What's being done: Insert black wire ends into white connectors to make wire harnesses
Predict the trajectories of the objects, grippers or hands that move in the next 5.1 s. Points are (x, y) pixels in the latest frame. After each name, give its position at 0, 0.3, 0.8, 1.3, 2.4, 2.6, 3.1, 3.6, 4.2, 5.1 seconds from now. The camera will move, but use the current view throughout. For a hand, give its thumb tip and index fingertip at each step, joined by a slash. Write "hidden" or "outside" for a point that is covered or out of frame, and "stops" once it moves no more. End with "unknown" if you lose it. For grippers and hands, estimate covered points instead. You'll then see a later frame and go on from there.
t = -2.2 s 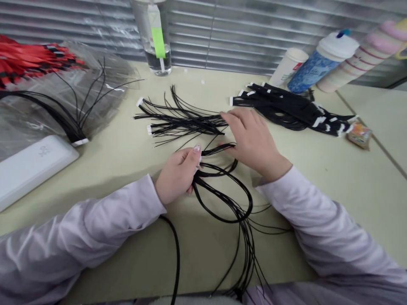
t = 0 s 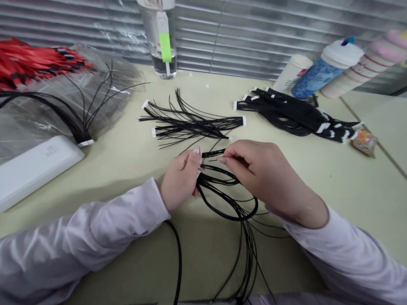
looped black wire harness with white connectors: (223, 181) (222, 183) (222, 183) (220, 177) (223, 179) (224, 180) (223, 180) (223, 181) (223, 180) (221, 173)
right hand: (227, 158)/(227, 164) (224, 157)/(224, 165) (220, 160)/(219, 162) (220, 185)/(242, 197) (299, 112)/(288, 88) (233, 152)/(237, 159) (227, 157)/(235, 169) (221, 158)/(231, 170) (218, 160)/(219, 161) (216, 179)/(226, 193)

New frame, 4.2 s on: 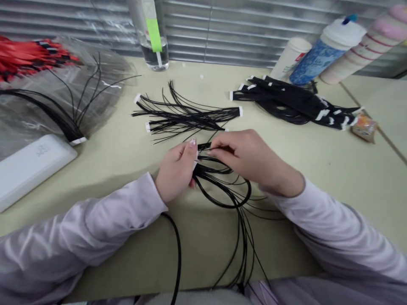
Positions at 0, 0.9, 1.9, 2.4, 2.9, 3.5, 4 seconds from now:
looped black wire harness with white connectors: (220, 172) (218, 165) (225, 185) (228, 186) (226, 184) (230, 199) (228, 194)
left hand: (199, 140)/(195, 163) (192, 135)/(192, 157) (200, 150)/(199, 167) (205, 154)/(201, 171) (205, 151)/(201, 170) (208, 157)/(202, 175) (211, 158)/(202, 177)
right hand: (215, 152)/(215, 154) (212, 171)/(223, 185) (211, 195)/(210, 199) (214, 192)/(218, 202) (230, 185)/(231, 192) (280, 165)/(266, 151) (237, 181)/(237, 188)

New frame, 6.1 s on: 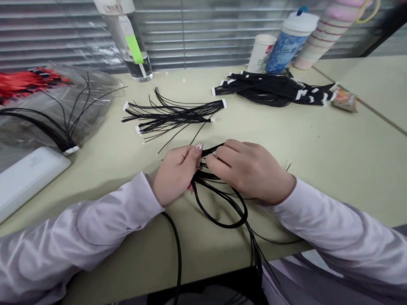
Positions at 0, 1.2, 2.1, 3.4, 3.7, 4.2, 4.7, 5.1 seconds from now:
looped black wire harness with white connectors: (218, 180) (220, 177) (218, 168) (223, 171) (222, 172) (224, 174) (222, 175) (220, 167)
left hand: (203, 145)/(192, 169) (201, 147)/(194, 170) (192, 139)/(189, 160) (200, 138)/(193, 162) (199, 138)/(194, 163) (199, 141)/(197, 163) (199, 139)/(197, 162) (189, 136)/(192, 158)
right hand: (216, 162)/(213, 166) (216, 164)/(217, 167) (221, 186)/(245, 192) (280, 112)/(290, 123) (298, 99)/(288, 76) (316, 88)/(310, 69) (281, 106)/(286, 108) (270, 179)/(277, 186)

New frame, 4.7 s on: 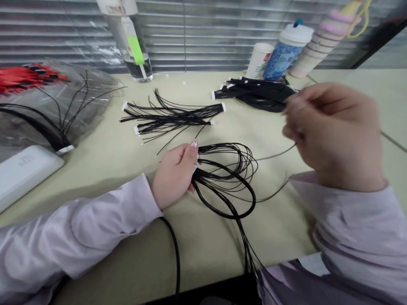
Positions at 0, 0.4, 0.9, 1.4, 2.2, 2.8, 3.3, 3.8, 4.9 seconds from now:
looped black wire harness with white connectors: (222, 178) (220, 171) (223, 182) (224, 183) (222, 173) (219, 165) (220, 168) (221, 170) (221, 188)
left hand: (199, 142)/(197, 165) (189, 138)/(191, 161) (201, 147)/(197, 170) (203, 149)/(198, 172) (198, 143)/(193, 165) (188, 133)/(188, 158) (189, 136)/(189, 160) (194, 138)/(193, 160) (204, 150)/(199, 174)
right hand: (281, 111)/(286, 113) (270, 183)/(278, 190) (219, 161)/(220, 171) (218, 158)/(227, 172) (228, 139)/(237, 106) (226, 185)/(227, 189) (228, 179)/(234, 187) (287, 131)/(297, 83) (220, 166)/(218, 174)

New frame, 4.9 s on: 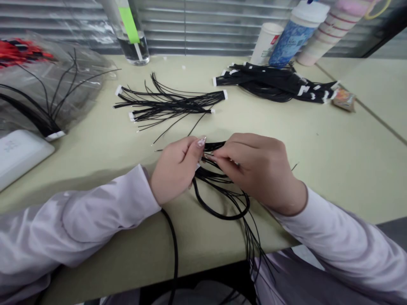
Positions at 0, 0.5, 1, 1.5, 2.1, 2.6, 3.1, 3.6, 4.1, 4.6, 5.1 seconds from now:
looped black wire harness with white connectors: (220, 178) (221, 179) (225, 163) (224, 164) (225, 164) (224, 160) (224, 168) (225, 173) (224, 175) (223, 175) (219, 158)
left hand: (203, 138)/(197, 164) (208, 141)/(199, 167) (196, 126)/(193, 153) (197, 125)/(191, 150) (198, 125)/(194, 150) (196, 125)/(191, 150) (202, 132)/(196, 156) (204, 136)/(198, 162) (205, 140)/(198, 164) (204, 133)/(194, 160) (187, 122)/(187, 148)
right hand: (220, 155)/(217, 164) (224, 157)/(226, 170) (238, 164)/(266, 169) (214, 171)/(213, 176) (210, 167)/(214, 177) (242, 154)/(245, 162) unknown

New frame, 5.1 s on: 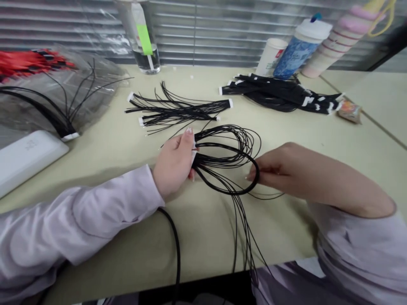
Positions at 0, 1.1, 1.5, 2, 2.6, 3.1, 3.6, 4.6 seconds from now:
looped black wire harness with white connectors: (224, 164) (227, 174) (226, 183) (227, 187) (226, 188) (227, 189) (226, 168) (228, 170)
left hand: (194, 128)/(193, 153) (203, 135)/(200, 159) (210, 142)/(203, 168) (212, 145)/(203, 171) (216, 147)/(203, 172) (218, 148)/(205, 172) (199, 132)/(195, 155) (204, 130)/(198, 157)
right hand: (251, 175)/(265, 185) (255, 142)/(248, 128) (231, 162)/(227, 166) (230, 166)/(231, 175) (227, 165)/(230, 174) (226, 165)/(230, 173) (230, 188)/(254, 195) (215, 177)/(216, 186)

